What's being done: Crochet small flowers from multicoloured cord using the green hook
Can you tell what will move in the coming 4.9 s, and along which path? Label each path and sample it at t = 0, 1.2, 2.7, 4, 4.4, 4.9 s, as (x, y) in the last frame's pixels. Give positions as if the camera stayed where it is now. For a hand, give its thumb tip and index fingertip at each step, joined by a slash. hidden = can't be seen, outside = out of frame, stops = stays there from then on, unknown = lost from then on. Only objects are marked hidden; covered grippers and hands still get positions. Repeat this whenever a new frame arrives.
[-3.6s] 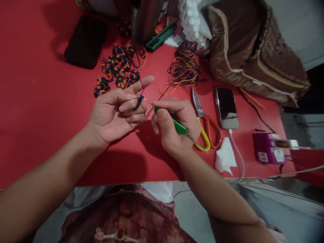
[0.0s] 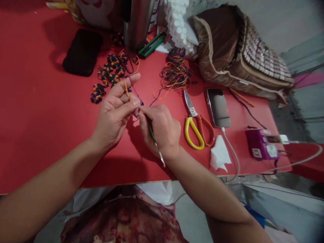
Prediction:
green-handled crochet hook: (151, 128) (174, 114) (165, 110) (169, 122) (165, 118) (164, 110)
unfinished multicoloured cord flower: (140, 105) (135, 109) (140, 105) (124, 107) (134, 113) (138, 109)
left hand: (144, 100)/(139, 76) (137, 98)/(141, 85) (141, 98)/(142, 80) (126, 98)/(141, 84) (135, 107)/(149, 94) (140, 105)/(148, 91)
right hand: (137, 116)/(133, 111) (158, 101)/(153, 109) (157, 96)/(151, 101) (154, 112)/(147, 112) (153, 105)/(147, 111) (158, 96)/(150, 102)

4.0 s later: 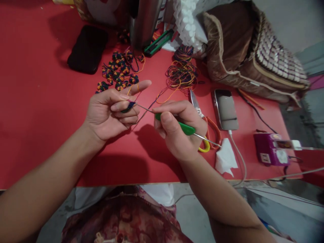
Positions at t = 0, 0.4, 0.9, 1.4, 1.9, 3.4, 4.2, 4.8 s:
green-handled crochet hook: (176, 124) (173, 120) (171, 111) (177, 113) (180, 112) (178, 111) stops
unfinished multicoloured cord flower: (130, 107) (139, 113) (143, 109) (144, 118) (147, 117) (150, 115) (150, 113) (151, 116)
left hand: (131, 97)/(148, 83) (140, 106)/(156, 93) (145, 105)/(154, 91) (150, 112)/(161, 91) (154, 108)/(159, 92) (154, 108)/(159, 90) (154, 104)/(158, 83) (153, 105)/(156, 76)
right hand: (161, 113)/(153, 112) (161, 105)/(153, 111) (166, 96)/(157, 102) (167, 100)/(161, 112) (169, 98)/(163, 110) (169, 95)/(162, 108) (171, 94)/(162, 104) (170, 95)/(165, 107)

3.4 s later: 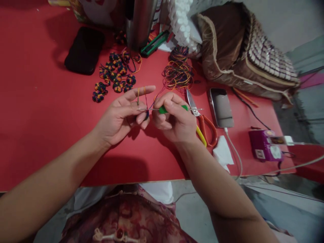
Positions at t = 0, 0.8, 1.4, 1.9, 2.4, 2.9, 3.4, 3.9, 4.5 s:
green-handled crochet hook: (173, 109) (173, 109) (175, 107) (187, 109) (168, 127) (156, 128) (161, 130) (182, 113) (172, 110)
unfinished multicoloured cord flower: (146, 114) (147, 112) (148, 115) (148, 117) (144, 107) (144, 104) (145, 107) (142, 110) (144, 103)
left hand: (150, 107)/(155, 89) (150, 104)/(154, 83) (149, 105)/(152, 76) (153, 107)/(152, 85) (146, 96)/(140, 84) (145, 97)/(139, 77) (148, 100)/(141, 65) (147, 100)/(147, 79) (145, 96)/(143, 74)
right hand: (164, 94)/(158, 107) (166, 93)/(158, 103) (165, 94)/(161, 106) (171, 98)/(168, 109) (149, 114)/(141, 115) (139, 115)/(136, 110) (145, 115)/(139, 113) (166, 99)/(162, 110) (165, 92)/(158, 100)

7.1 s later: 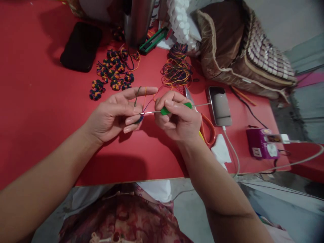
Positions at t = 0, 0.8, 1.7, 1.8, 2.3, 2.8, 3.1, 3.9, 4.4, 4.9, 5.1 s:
green-handled crochet hook: (176, 109) (175, 123) (157, 130) (165, 128) (178, 108) (168, 110) (158, 121) (178, 116) (170, 112) (169, 108) (164, 108)
unfinished multicoloured cord flower: (140, 117) (141, 109) (141, 104) (140, 104) (140, 112) (142, 103) (143, 107) (131, 111) (143, 113) (144, 111) (145, 110)
left hand: (143, 111)/(157, 93) (145, 97)/(145, 86) (144, 98)/(142, 67) (143, 99)/(142, 68) (147, 102)/(148, 81) (144, 94)/(142, 72) (144, 101)/(146, 76) (132, 101)/(147, 88) (144, 109)/(155, 92) (147, 102)/(153, 91) (146, 103)/(152, 91)
right hand: (163, 97)/(159, 109) (152, 112)/(147, 115) (143, 115)/(137, 111) (148, 112)/(142, 113) (164, 95)/(160, 107) (159, 91)/(152, 99) (142, 109)/(140, 102) (164, 101)/(157, 109) (161, 94)/(154, 104) (155, 93)/(153, 103) (145, 103)/(147, 99)

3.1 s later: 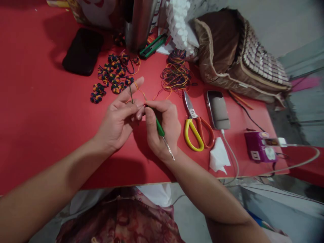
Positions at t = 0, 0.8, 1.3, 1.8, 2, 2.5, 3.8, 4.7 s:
green-handled crochet hook: (158, 125) (178, 120) (170, 116) (169, 112) (164, 112) (162, 110) (159, 99) (157, 95)
unfinished multicoloured cord flower: (143, 111) (131, 114) (143, 116) (145, 115) (145, 114) (137, 113) (141, 111) (140, 109)
left hand: (144, 104)/(146, 81) (133, 105)/(148, 93) (145, 112)/(155, 96) (147, 106)/(153, 95) (147, 107)/(152, 96) (140, 105)/(147, 94) (137, 104)/(144, 96) (136, 103)/(142, 95)
right hand: (142, 113)/(141, 106) (164, 105)/(157, 113) (161, 99)/(154, 108) (155, 97)/(153, 107) (145, 107)/(148, 103) (144, 107)/(147, 103) (140, 107)/(147, 114) (136, 110)/(141, 113)

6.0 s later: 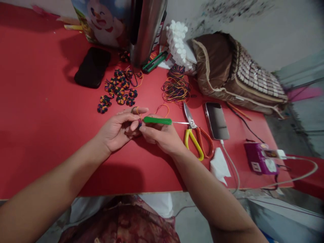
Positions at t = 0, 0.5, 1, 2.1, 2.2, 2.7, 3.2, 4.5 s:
left hand: (140, 118)/(145, 111) (139, 117)/(145, 109) (140, 117)/(145, 110) (140, 116)/(145, 110) (140, 116)/(145, 110) (139, 119)/(146, 113) (138, 117)/(144, 110) (148, 115)/(152, 110)
right hand: (137, 126)/(141, 129) (179, 107)/(175, 102) (163, 118)/(159, 110) (166, 115)/(163, 103) (176, 109)/(178, 97) (134, 147)/(141, 155) (125, 147)/(136, 153) (147, 117)/(146, 115)

